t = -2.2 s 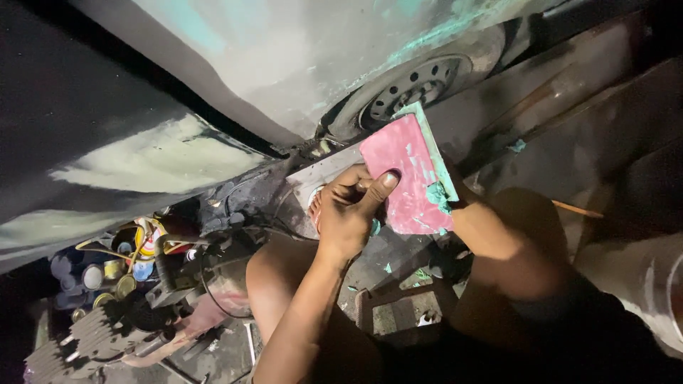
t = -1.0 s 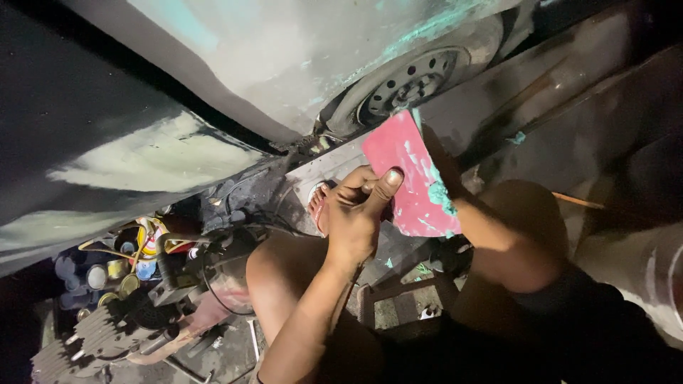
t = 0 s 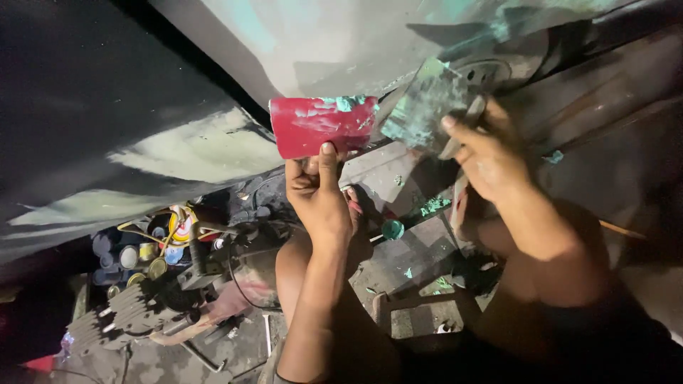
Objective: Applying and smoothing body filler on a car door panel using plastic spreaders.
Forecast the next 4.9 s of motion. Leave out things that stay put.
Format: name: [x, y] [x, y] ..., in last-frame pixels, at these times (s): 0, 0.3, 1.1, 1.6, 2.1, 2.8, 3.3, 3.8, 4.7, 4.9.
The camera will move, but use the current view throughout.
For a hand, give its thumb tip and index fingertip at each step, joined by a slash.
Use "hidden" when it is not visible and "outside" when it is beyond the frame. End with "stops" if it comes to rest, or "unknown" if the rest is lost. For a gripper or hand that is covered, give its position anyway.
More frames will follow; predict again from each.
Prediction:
red plastic spreader: [321, 126] [324, 131] [371, 146] [391, 148] [385, 145] [360, 139] [393, 153] [365, 145] [388, 148] [388, 149]
wide metal putty scraper: [431, 108] [402, 132] [434, 118] [434, 121] [427, 123] [445, 119] [457, 110] [451, 128] [444, 112] [456, 101]
left hand: [322, 148]/[316, 144] [342, 148]/[327, 142] [366, 156]/[362, 148] [383, 177]/[384, 134] [359, 161]/[375, 146] [345, 152]/[350, 139] [378, 162]/[382, 154] [353, 152]/[352, 152] [376, 164]/[372, 165] [369, 165]/[373, 165]
right hand: [444, 111]/[458, 94] [425, 137]/[433, 125] [456, 119]/[466, 105] [453, 127]/[458, 111] [443, 137]/[444, 124] [457, 116]/[459, 105] [479, 115]/[494, 108] [474, 119]/[488, 105] [466, 111]/[473, 113] [485, 98]/[494, 100]

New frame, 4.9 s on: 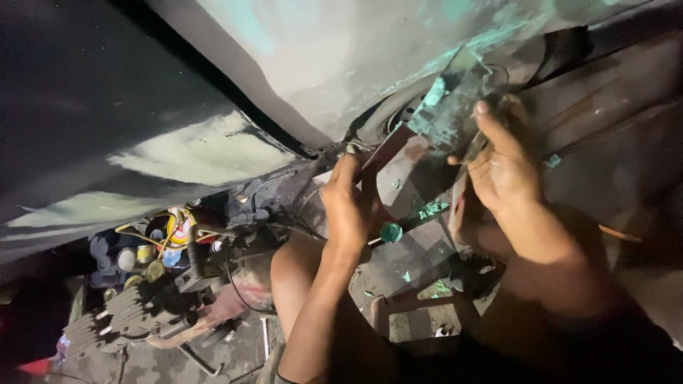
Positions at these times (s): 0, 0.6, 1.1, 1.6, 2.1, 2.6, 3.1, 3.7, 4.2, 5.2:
red plastic spreader: [386, 151] [399, 168] [378, 167] [364, 175] [384, 185] [367, 191] [365, 192] [381, 198] [385, 194] [375, 201]
wide metal putty scraper: [452, 105] [475, 86] outside outside [344, 48] outside outside [365, 81] outside outside
left hand: [367, 168]/[371, 167] [387, 193]/[385, 171] [365, 193]/[365, 170] [345, 202]/[349, 189] [361, 202]/[365, 191] [347, 216]/[353, 198] [361, 217]/[348, 196] [366, 214]/[367, 198] [374, 220]/[369, 199] [364, 216]/[359, 204]
right hand: [481, 102]/[490, 104] [492, 104]/[496, 107] outside [340, 24]/outside [375, 66]/[331, 33] outside [388, 20]/outside [368, 95]/[347, 84] [379, 28]/outside outside

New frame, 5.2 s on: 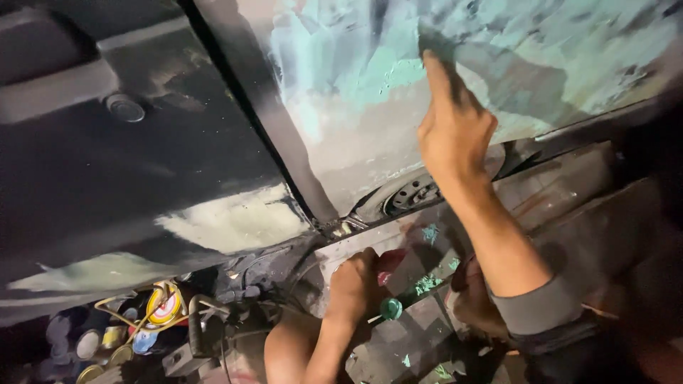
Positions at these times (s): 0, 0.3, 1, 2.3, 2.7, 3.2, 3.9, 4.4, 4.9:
red plastic spreader: [387, 263] [390, 263] [395, 265] [393, 270] [394, 272] [385, 273] [393, 272] [389, 271] [395, 275]
wide metal putty scraper: [432, 51] [405, 78] [375, 137] [402, 140] [402, 64] [400, 103] [404, 179] [400, 115] [424, 86]
left hand: [378, 278]/[373, 267] [384, 276]/[375, 268] [388, 285]/[383, 268] [391, 281]/[378, 274] [383, 278]/[380, 278] [380, 292]/[369, 275] [387, 291]/[378, 274] [394, 272]/[374, 277] [390, 283]/[378, 279]
right hand: [444, 94]/[431, 56] [421, 126]/[397, 89] [373, 161]/[361, 142] [403, 169]/[385, 147] [416, 96]/[382, 69] [388, 136]/[381, 118] [398, 196]/[391, 182] [397, 145]/[379, 126] [440, 127]/[404, 107]

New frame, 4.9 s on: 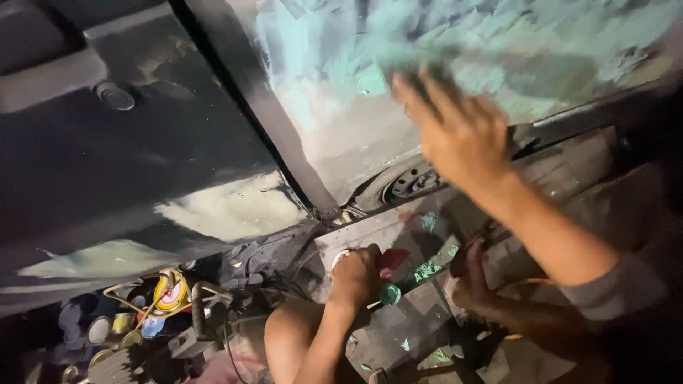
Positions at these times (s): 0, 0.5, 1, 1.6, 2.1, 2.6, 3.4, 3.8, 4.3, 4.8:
wide metal putty scraper: [411, 70] [400, 80] [393, 119] [415, 9] [373, 95] [364, 177] [342, 114] [345, 93] [350, 60] [346, 117]
right hand: [429, 112]/[391, 92] [402, 118]/[378, 85] [379, 146]/[375, 130] [433, 45]/outside [379, 127]/[353, 96] [365, 188]/[345, 173] [341, 141]/[323, 124] [401, 39]/[370, 14] [350, 97]/[323, 65] [333, 145]/[323, 126]

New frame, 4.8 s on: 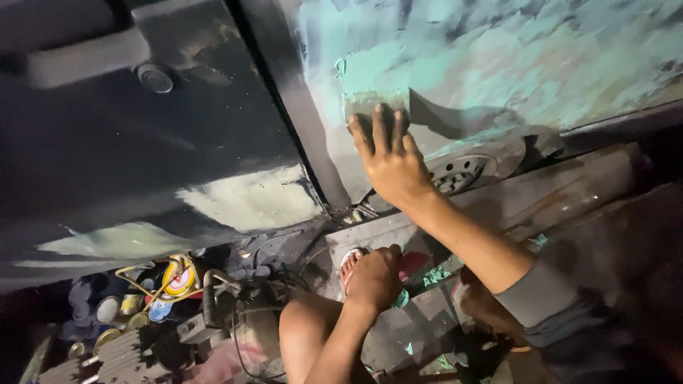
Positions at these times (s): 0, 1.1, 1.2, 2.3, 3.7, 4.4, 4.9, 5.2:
wide metal putty scraper: [377, 113] [366, 70] [363, 82] [363, 41] outside outside outside outside
right hand: [360, 141]/[353, 120] [352, 107]/[338, 77] [365, 119]/[335, 87] [361, 77]/[333, 36] [450, 19]/[398, 3] outside [386, 21]/outside [390, 40]/[371, 6]

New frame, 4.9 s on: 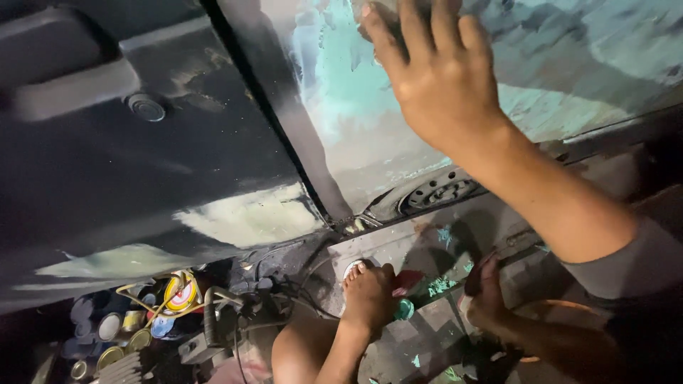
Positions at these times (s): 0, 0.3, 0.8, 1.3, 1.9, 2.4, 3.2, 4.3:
red plastic spreader: [406, 282] [410, 281] [417, 280] [415, 280] [413, 281] [416, 284] [426, 283] [423, 276]
wide metal putty scraper: [397, 13] [400, 9] [399, 39] [438, 58] [397, 45] [366, 36] [350, 103] [356, 195]
left hand: [398, 285]/[389, 286] [400, 287]/[393, 282] [396, 288]/[397, 281] [403, 292]/[399, 283] [400, 291]/[393, 280] [416, 279]/[401, 286] [416, 286]/[409, 277] [409, 289]/[405, 278]
right hand: [379, 41]/[360, 16] [383, 58]/[363, 25] [392, 93]/[370, 59] [464, 82]/[397, 62] [444, 26]/outside [374, 75]/[345, 7] [355, 142]/[324, 105] [366, 209]/[342, 197]

